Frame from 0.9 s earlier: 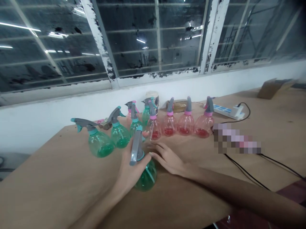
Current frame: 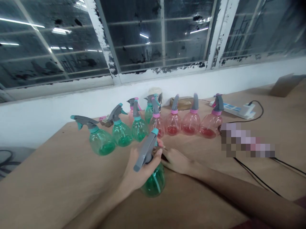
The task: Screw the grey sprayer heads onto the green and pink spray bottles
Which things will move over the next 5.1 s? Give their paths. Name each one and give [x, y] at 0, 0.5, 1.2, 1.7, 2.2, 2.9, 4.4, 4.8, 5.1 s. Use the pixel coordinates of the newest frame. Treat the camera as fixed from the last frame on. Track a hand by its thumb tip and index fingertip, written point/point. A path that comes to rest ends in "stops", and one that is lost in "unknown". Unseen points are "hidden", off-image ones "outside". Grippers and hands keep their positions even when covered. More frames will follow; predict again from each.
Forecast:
left hand: [161, 152]/[163, 147] [160, 152]/[161, 138] [161, 152]/[162, 137] [161, 154]/[161, 142] [160, 150]/[158, 140] [158, 151]/[156, 136] [160, 150]/[159, 139] stops

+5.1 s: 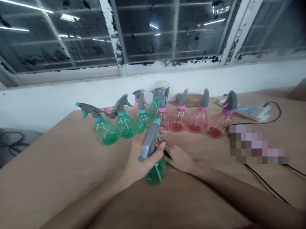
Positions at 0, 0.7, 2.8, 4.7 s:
green spray bottle with grey head: [153, 166] [154, 167] [115, 167] [72, 141]
green spray bottle with grey head: [103, 128] [103, 128] [103, 128] [102, 134]
left hand: [163, 145]/[163, 132] [165, 146]/[165, 136] [121, 144]/[119, 133] [101, 118]/[78, 107]

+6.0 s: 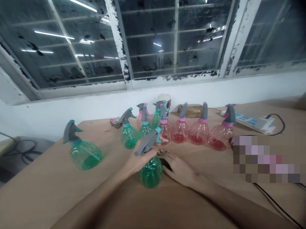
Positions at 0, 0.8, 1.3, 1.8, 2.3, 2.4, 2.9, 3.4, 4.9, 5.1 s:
left hand: [158, 149]/[164, 143] [160, 144]/[163, 142] [161, 146]/[165, 136] [162, 145]/[165, 137] [160, 144]/[162, 149] [159, 144]/[160, 151] [161, 144]/[165, 137] stops

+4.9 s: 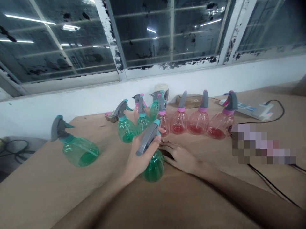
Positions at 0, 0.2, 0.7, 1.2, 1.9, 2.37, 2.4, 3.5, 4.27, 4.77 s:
green spray bottle with grey head: [153, 160] [153, 160] [153, 160] [150, 163] [153, 160] [152, 162] [152, 162] [141, 160] [105, 141] [102, 134]
left hand: [160, 137]/[162, 128] [160, 137]/[163, 129] [160, 137]/[163, 130] [159, 136]/[164, 138] [160, 136]/[164, 131] [161, 137]/[164, 139] [161, 138]/[164, 141] [146, 145]/[141, 140] [107, 125]/[92, 120] [105, 121]/[93, 120]

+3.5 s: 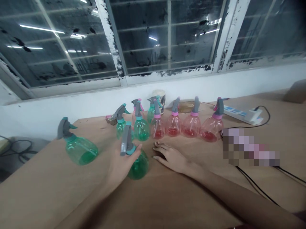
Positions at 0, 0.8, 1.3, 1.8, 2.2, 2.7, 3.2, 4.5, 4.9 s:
green spray bottle with grey head: [135, 159] [104, 141] [103, 135] [97, 137] stops
green spray bottle with grey head: [121, 126] [121, 126] [121, 126] [121, 126] [121, 126] [123, 134] [128, 159] [138, 154] [139, 153]
left hand: [140, 145]/[136, 141] [107, 127]/[93, 122] [106, 124]/[95, 122] [109, 133]/[83, 124] [125, 135]/[111, 124] [128, 129]/[117, 124] [134, 153]/[122, 142] [144, 139]/[149, 128] [144, 137]/[150, 134]

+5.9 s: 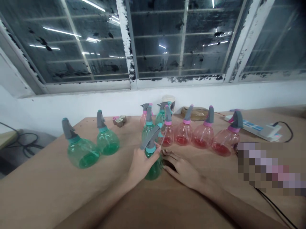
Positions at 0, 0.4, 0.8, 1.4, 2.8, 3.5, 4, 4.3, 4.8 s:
left hand: [158, 148]/[160, 148] [158, 148]/[159, 149] [158, 148]/[159, 149] [159, 147]/[159, 149] [156, 144]/[158, 137] [159, 146]/[165, 143] [160, 143]/[166, 140] [159, 143]/[165, 140] [164, 141]/[163, 141]

